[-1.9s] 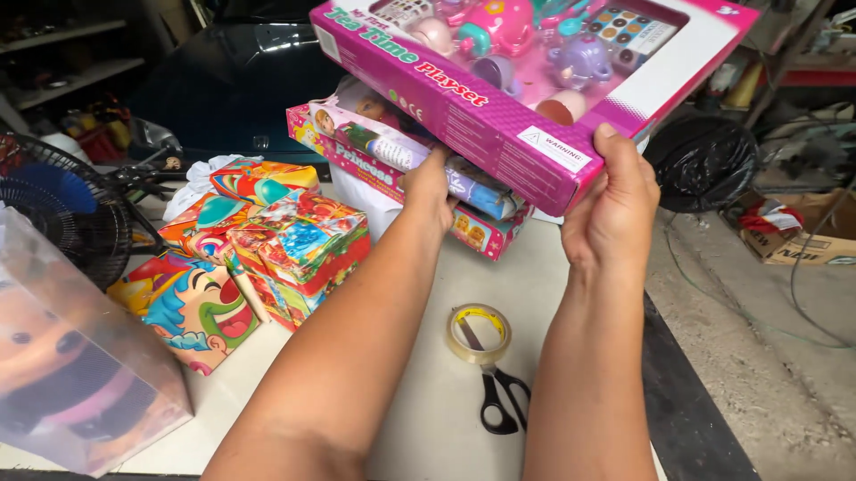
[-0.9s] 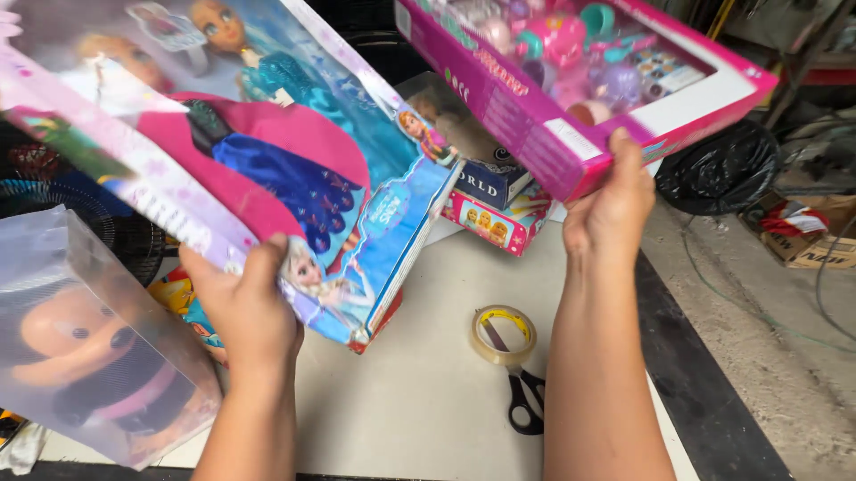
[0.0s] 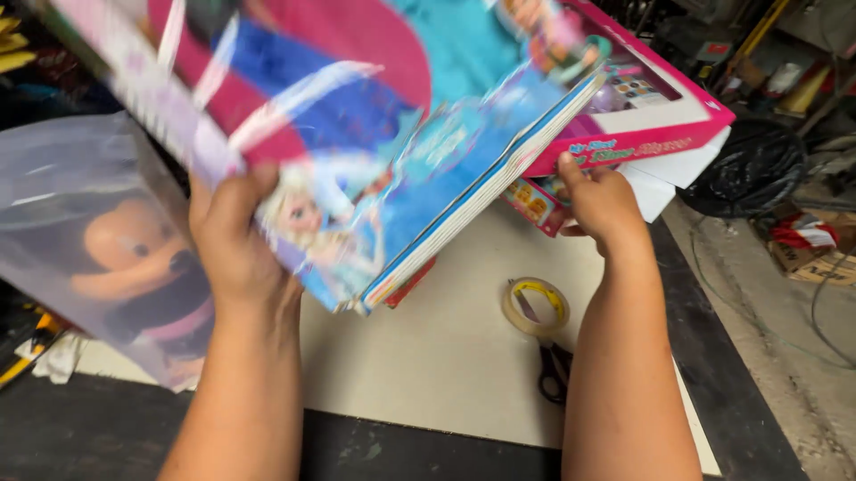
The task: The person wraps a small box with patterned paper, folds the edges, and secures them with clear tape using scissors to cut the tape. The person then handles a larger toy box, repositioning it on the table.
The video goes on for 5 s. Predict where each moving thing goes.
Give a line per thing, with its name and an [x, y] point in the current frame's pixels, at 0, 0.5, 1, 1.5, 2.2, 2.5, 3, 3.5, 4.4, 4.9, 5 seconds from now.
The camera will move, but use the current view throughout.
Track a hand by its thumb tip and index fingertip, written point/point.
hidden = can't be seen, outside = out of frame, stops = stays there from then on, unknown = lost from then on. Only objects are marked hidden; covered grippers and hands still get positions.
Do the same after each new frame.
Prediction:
pink Tea Time playset box: [635, 100] [462, 21] stops
Frozen two-doll box: [348, 94] [323, 43] [372, 146] [406, 254] [346, 243] [336, 225] [414, 232] [398, 333] [389, 204] [369, 216] [369, 220]
cube box wrapped in red patterned paper: [408, 285] [408, 285] [408, 285] [408, 285] [349, 177] [298, 151] [286, 158] [286, 158] hidden hidden hidden
left hand: [262, 176]/[247, 109] [221, 115]/[210, 63] [235, 223]/[253, 164] [368, 349]/[370, 277] [364, 344]/[383, 279] [348, 322]/[365, 262] [330, 292]/[343, 231] [267, 391]/[298, 321] [264, 149]/[184, 41] [246, 133]/[150, 41] [221, 128]/[137, 36]
right hand: [566, 155]/[567, 179] [521, 195]/[547, 215] [368, 294]/[373, 239] [324, 255]/[373, 195] [334, 225]/[393, 169] [332, 214]/[388, 165] [496, 199]/[478, 190] [595, 278]/[531, 262] [671, 180]/[677, 101] [642, 185]/[631, 121] [636, 181]/[616, 127]

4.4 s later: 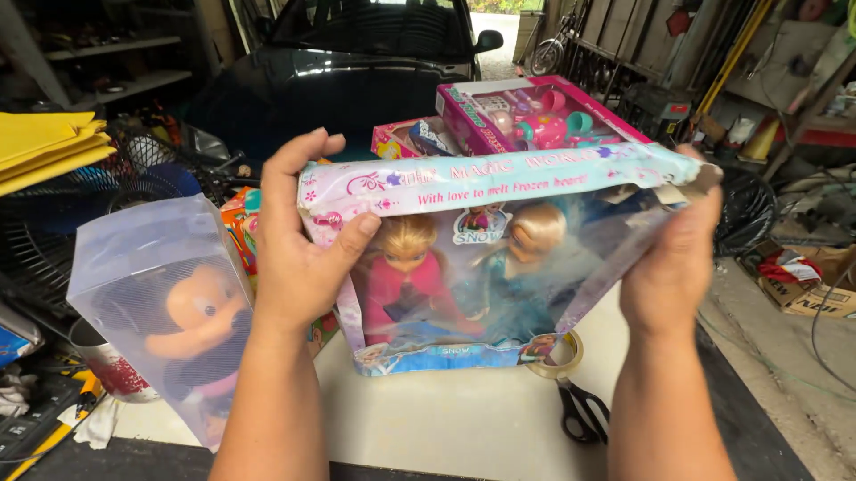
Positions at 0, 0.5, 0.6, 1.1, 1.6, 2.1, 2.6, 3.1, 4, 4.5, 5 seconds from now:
Frozen two-doll box: [475, 254] [465, 265] [462, 268] [471, 263] [458, 261] [459, 259] [458, 259] [458, 261] [480, 284] [483, 287] [491, 290]
left hand: [373, 218]/[315, 143] [374, 208]/[308, 148] [359, 206]/[296, 145] [459, 238]/[464, 199] [380, 208]/[242, 142] [370, 201]/[263, 137] [379, 199]/[288, 144] [376, 192]/[306, 143] [605, 203]/[625, 166] [602, 199]/[607, 165] [558, 224]/[615, 180]
right hand: [694, 222]/[681, 161] [672, 227]/[650, 179] [665, 224]/[637, 183] [673, 218]/[636, 179] [670, 221]/[638, 172] [585, 224]/[623, 176] [579, 221]/[606, 184] [592, 221]/[616, 183] [654, 228]/[684, 196] [636, 222]/[648, 204] [642, 213]/[655, 208]

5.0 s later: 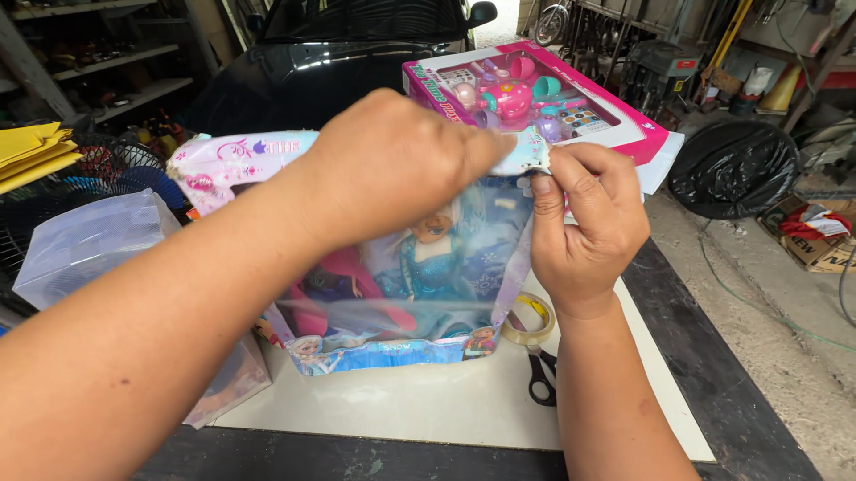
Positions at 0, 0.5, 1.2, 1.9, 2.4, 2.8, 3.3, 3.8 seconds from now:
left hand: [454, 186]/[500, 136] [467, 164]/[493, 108] [506, 157]/[483, 111] [532, 167]/[535, 150] [529, 185]/[538, 163] [518, 160]/[517, 126] [492, 123]/[508, 104] [502, 121]/[500, 97]
right hand: [538, 168]/[546, 161] [541, 167]/[561, 144] [533, 165]/[547, 151] [556, 167]/[565, 160] [561, 176]/[573, 171] [558, 168]/[577, 168] [558, 173]/[558, 158] [542, 178]/[551, 149]

